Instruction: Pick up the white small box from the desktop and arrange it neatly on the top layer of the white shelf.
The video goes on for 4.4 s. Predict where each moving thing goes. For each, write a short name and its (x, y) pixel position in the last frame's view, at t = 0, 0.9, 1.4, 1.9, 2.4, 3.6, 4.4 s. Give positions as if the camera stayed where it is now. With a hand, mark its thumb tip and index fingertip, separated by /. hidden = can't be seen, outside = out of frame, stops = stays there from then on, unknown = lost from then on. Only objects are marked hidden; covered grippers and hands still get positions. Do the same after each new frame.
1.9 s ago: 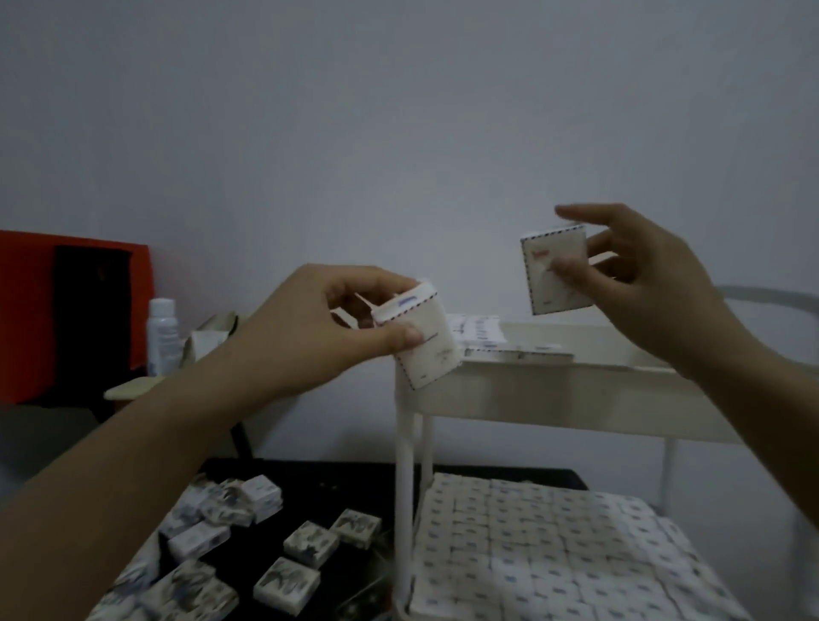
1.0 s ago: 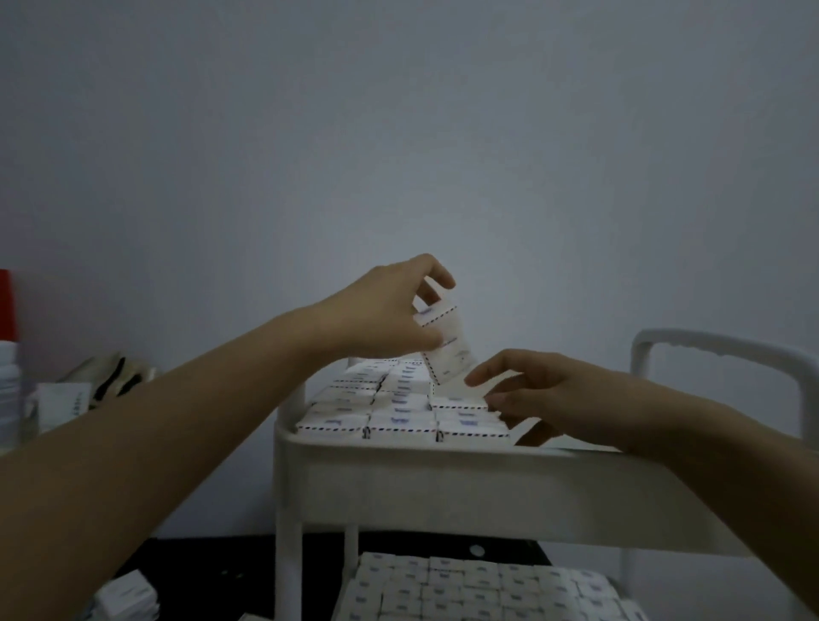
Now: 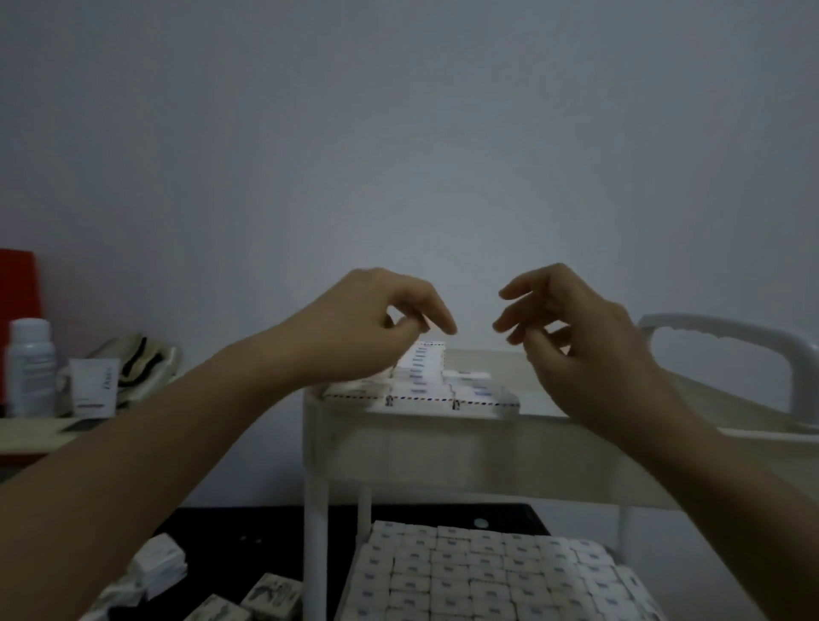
small white box with striped edges: hidden outside outside outside outside (415, 295) (469, 317)
small white box with striped edges: hidden outside outside outside outside (472, 352) (464, 374)
left hand: (417, 317)/(463, 330) outside outside outside outside (436, 289)/(431, 226) (477, 304)/(470, 282)
right hand: (525, 322)/(500, 295) outside outside (4, 620)/(9, 559) (39, 611)/outside (468, 353)/(472, 328) (504, 372)/(494, 334)

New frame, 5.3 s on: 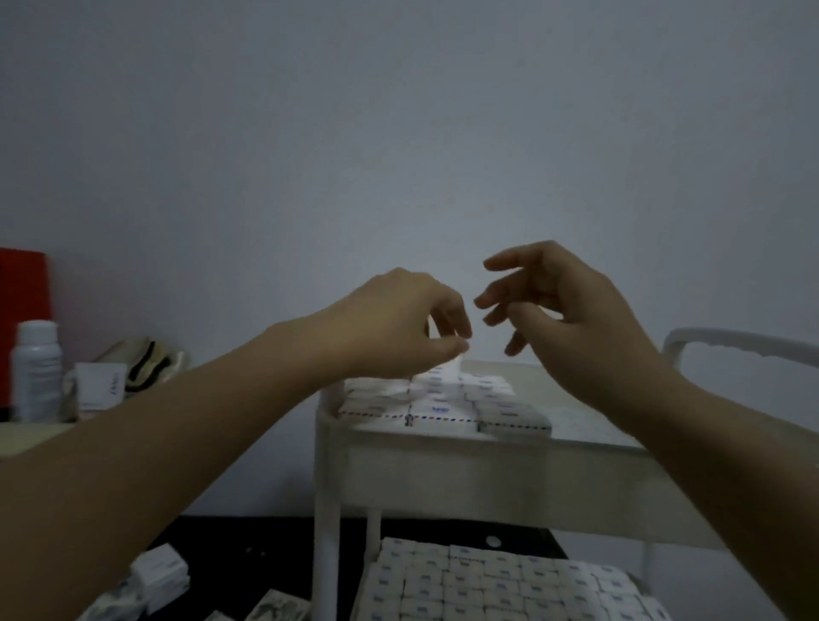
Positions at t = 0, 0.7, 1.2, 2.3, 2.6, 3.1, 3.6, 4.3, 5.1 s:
small white box with striped edges: hidden hidden outside outside outside outside (380, 317) (455, 296) (469, 315)
small white box with striped edges: outside outside outside outside outside (207, 592) (529, 313) (503, 323) (480, 370)
left hand: (474, 341)/(478, 332) outside outside outside outside outside/(100, 582) (383, 327)/(375, 267) (458, 285)/(459, 244) (464, 302)/(475, 290)
right hand: (513, 296)/(490, 262) outside outside outside outside (220, 559)/(159, 490) (513, 296)/(523, 260) (500, 325)/(508, 285) (487, 371)/(482, 364)

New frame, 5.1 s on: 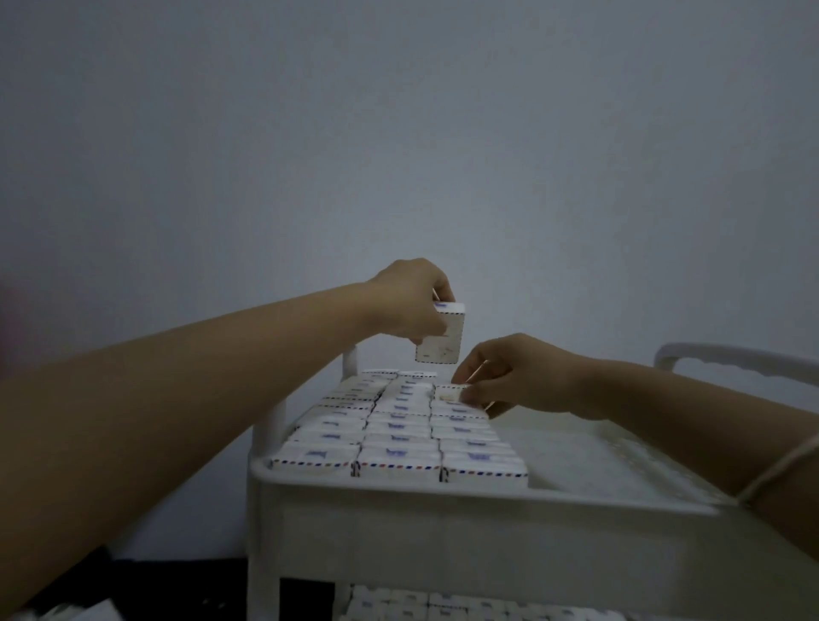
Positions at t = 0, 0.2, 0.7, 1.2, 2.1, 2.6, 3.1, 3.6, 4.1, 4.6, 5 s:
small white box with striped edges: (442, 333) (459, 350) (455, 397) hidden hidden hidden hidden hidden hidden hidden hidden
small white box with striped edges: outside outside outside outside outside (124, 620) outside outside (345, 328) (474, 330) (458, 378)
small white box with striped edges: hidden hidden hidden hidden hidden outside outside outside (52, 392) (379, 297) (414, 304)
left hand: (436, 318)/(449, 305) (461, 334)/(464, 313) (435, 372)/(462, 385) (29, 351)/(119, 370) outside outside outside outside (111, 400)/(120, 347) (381, 284)/(381, 261) (414, 302)/(414, 277)
right hand: (463, 395)/(458, 387) (475, 401)/(463, 403) (482, 344)/(487, 353) (121, 521)/(73, 519) outside outside/(150, 614) outside/(80, 618) outside (357, 314)/(366, 215) (469, 317)/(464, 295) (446, 374)/(447, 363)

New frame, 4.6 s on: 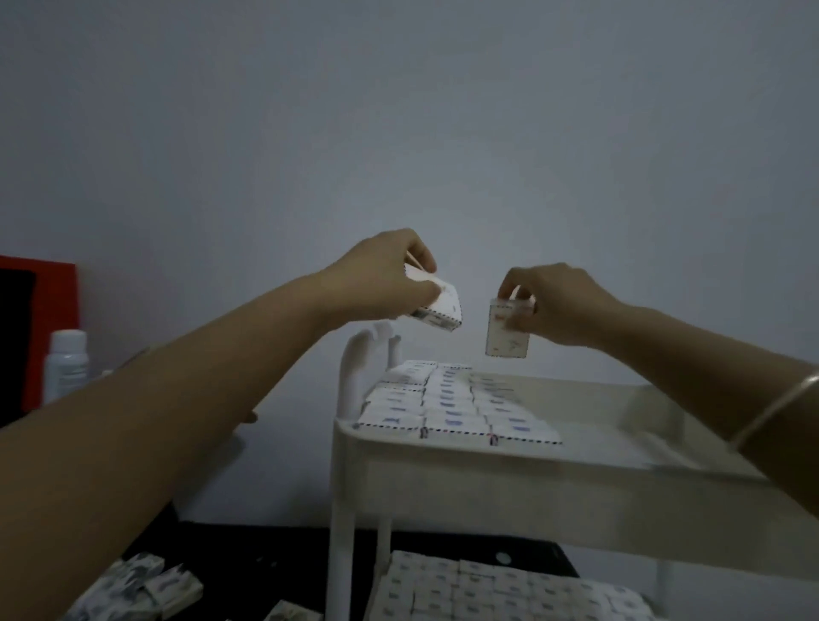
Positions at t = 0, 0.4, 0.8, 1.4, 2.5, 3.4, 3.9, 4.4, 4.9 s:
small white box with striped edges: (509, 328) (493, 370) (488, 377) hidden hidden hidden hidden hidden hidden
small white box with striped edges: (435, 297) (457, 304) (497, 328) (490, 373) hidden hidden hidden hidden hidden
small white box with striped edges: (61, 587) (61, 587) (61, 587) (61, 587) (61, 587) (94, 586) (111, 586) (101, 572) (198, 419)
small white box with striped edges: outside outside outside outside outside outside outside (127, 602) (297, 437)
left hand: (436, 286)/(435, 266) (457, 301)/(457, 279) (492, 313)/(502, 296) (490, 370)/(496, 361) outside/(6, 612) (80, 590)/(56, 575) (115, 593)/(104, 552) (106, 577)/(130, 519) (164, 407)/(232, 344)
right hand: (505, 316)/(501, 297) (482, 366)/(483, 357) (520, 376)/(501, 368) (531, 384)/(514, 340) (119, 596)/(98, 601) outside outside/(125, 613) (114, 599)/(154, 557) (296, 400)/(281, 381)

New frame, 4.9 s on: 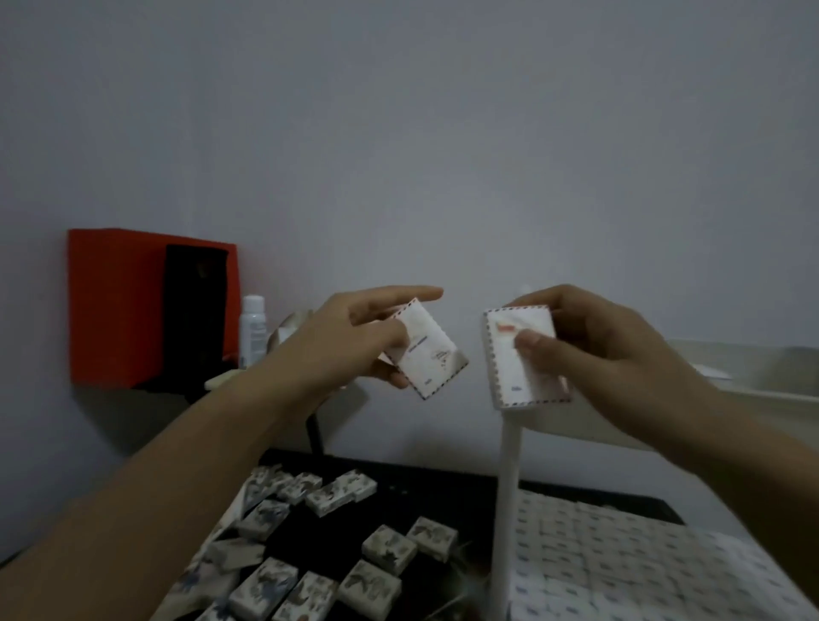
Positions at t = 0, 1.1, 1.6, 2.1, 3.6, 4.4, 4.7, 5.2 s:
small white box with striped edges: (425, 348) (617, 308) (611, 329) hidden hidden hidden hidden hidden
small white box with striped edges: (526, 356) (703, 352) (707, 327) (747, 357) hidden hidden hidden hidden
small white box with striped edges: outside outside outside outside outside outside outside (160, 613)
small white box with striped edges: hidden hidden hidden hidden (226, 559) (222, 569) (235, 546) (271, 509)
left hand: (400, 339)/(447, 293) (619, 294)/(629, 278) (610, 315)/(621, 315) (624, 321)/(620, 332) outside outside outside/(138, 613) (167, 617)/(151, 585)
right hand: (518, 331)/(502, 317) (644, 318)/(620, 328) (676, 292)/(656, 318) (746, 326)/(719, 335) (282, 598)/(245, 604) (207, 584)/(236, 548) (228, 559)/(252, 522) (271, 509)/(265, 479)

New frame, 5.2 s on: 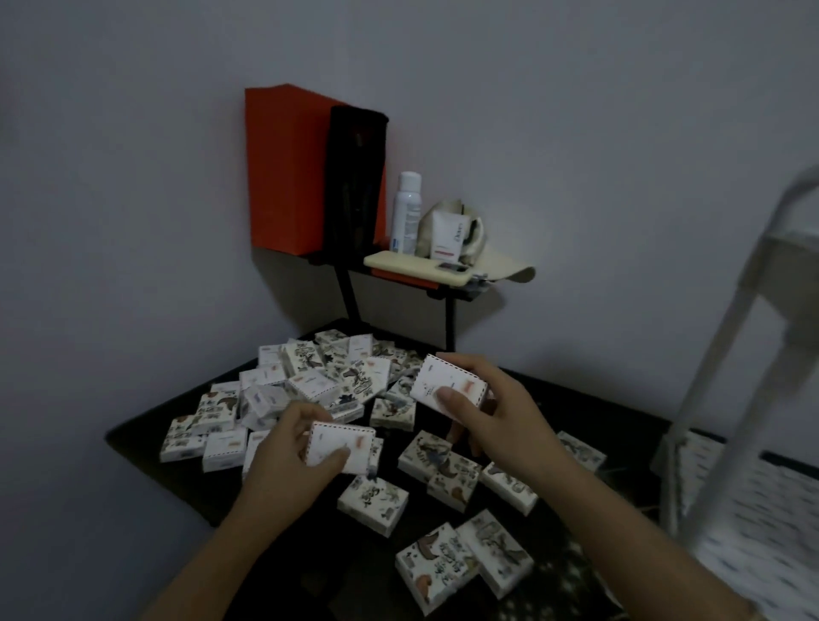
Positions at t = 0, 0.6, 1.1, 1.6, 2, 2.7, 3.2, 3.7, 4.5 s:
small white box with striped edges: (339, 448) outside outside outside outside hidden hidden hidden hidden
small white box with striped edges: (448, 387) outside outside outside outside hidden hidden hidden hidden
small white box with striped edges: (256, 451) (256, 451) (256, 451) (256, 451) (256, 451) (256, 451) (256, 451) (273, 490) (329, 430)
small white box with striped edges: (305, 430) (305, 430) (305, 430) (305, 430) (305, 430) (305, 430) (305, 430) (313, 455) (405, 398)
left hand: (344, 453)/(332, 425) outside outside outside outside (744, 368)/(750, 380) (273, 470)/(269, 450) (278, 480)/(271, 472) (353, 433)/(336, 380)
right hand: (442, 387)/(436, 357) outside outside outside outside outside (367, 443)/(336, 436) (321, 445)/(335, 447) (402, 407)/(397, 337)

